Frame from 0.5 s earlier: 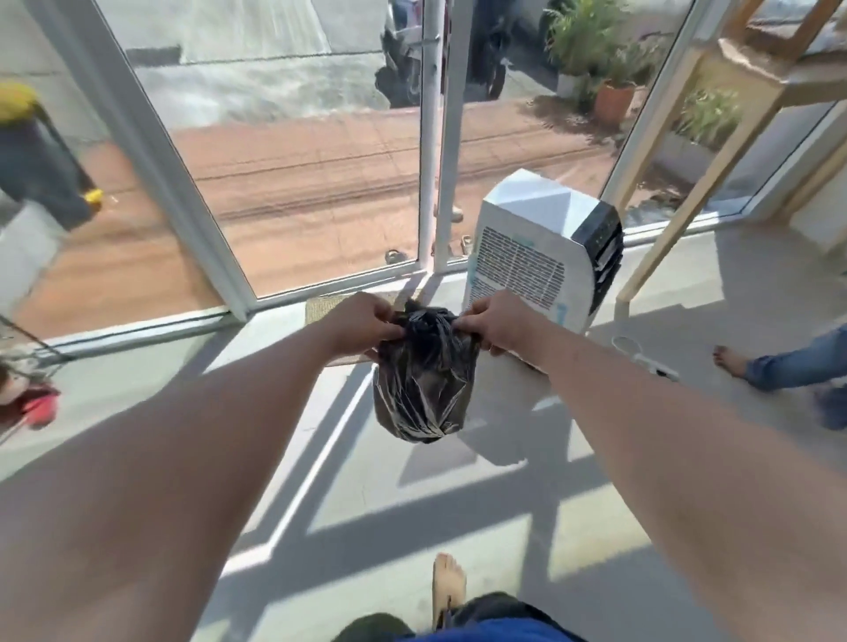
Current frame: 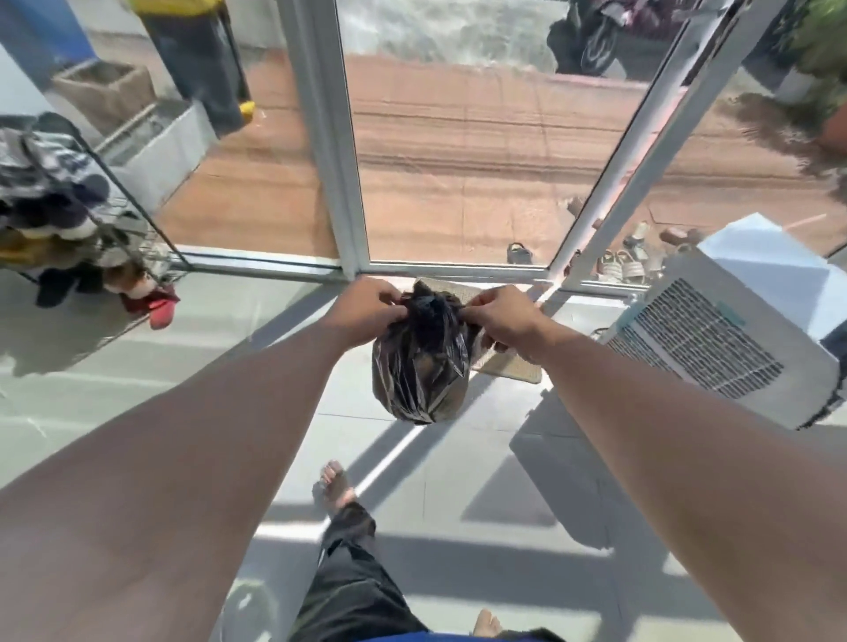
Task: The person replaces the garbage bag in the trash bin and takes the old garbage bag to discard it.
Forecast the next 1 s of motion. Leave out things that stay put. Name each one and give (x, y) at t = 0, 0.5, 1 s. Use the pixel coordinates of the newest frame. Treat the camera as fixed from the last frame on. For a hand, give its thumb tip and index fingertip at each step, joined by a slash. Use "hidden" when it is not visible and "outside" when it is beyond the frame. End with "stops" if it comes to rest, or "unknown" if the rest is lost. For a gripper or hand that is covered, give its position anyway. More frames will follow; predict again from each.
tied black garbage bag: (422, 356) (349, 297) (358, 330)
left hand: (405, 311)/(405, 309) (336, 285)/(335, 289) (344, 327)/(345, 330)
right hand: (457, 313)/(462, 323) (367, 281)/(367, 287) (376, 326)/(372, 326)

